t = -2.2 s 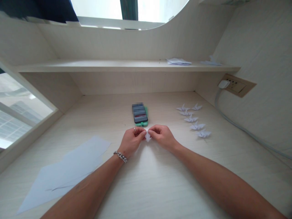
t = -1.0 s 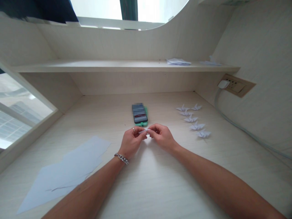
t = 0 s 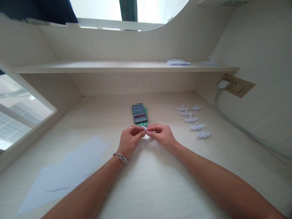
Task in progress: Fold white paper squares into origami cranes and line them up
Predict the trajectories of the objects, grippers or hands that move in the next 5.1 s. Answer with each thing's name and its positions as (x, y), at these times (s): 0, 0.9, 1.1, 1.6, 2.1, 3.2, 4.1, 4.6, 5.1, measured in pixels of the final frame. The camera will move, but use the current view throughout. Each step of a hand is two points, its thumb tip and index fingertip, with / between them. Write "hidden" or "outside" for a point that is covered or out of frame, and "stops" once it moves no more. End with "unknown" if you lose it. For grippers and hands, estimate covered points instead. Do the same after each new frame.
white origami paper crane: (145, 130) (146, 130) (147, 132) (148, 132) (148, 133) (149, 137) (146, 138) (147, 143) (149, 144)
left hand: (147, 132)/(144, 131) (146, 130)/(145, 130) (147, 132)/(146, 131) (148, 133)/(146, 131) (148, 134)/(144, 131) (149, 137)/(146, 132) (148, 134)/(145, 137) (149, 139)/(147, 143) (149, 142)/(150, 143)
right hand: (146, 133)/(147, 131) (147, 131)/(147, 129) (147, 132)/(147, 128) (147, 131)/(147, 132) (147, 132)/(147, 133) (148, 134)/(149, 135) (146, 138)/(148, 141) (148, 143)/(149, 144) (151, 143)/(151, 141)

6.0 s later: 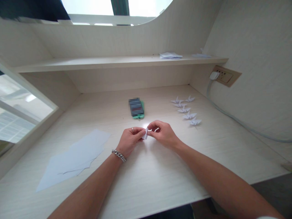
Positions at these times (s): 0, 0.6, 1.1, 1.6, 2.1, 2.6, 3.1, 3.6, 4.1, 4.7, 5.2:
left hand: (147, 131)/(147, 133) (148, 133)/(148, 134) (148, 134)/(145, 136) (148, 134)/(146, 135) (146, 130)/(144, 131) (146, 130)/(144, 132) (147, 130)/(146, 130) (146, 131)/(142, 129) (147, 131)/(144, 132) (148, 130)/(147, 134) (147, 133)/(145, 128)

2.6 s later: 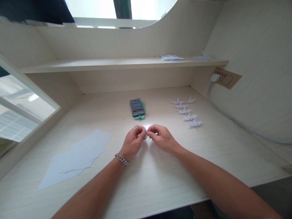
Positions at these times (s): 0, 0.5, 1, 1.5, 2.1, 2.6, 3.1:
right hand: (148, 132)/(148, 135) (147, 131)/(148, 133) (149, 129)/(149, 131) (147, 131)/(148, 130) (147, 131)/(147, 132) (149, 132)/(145, 129) (151, 129)/(149, 129)

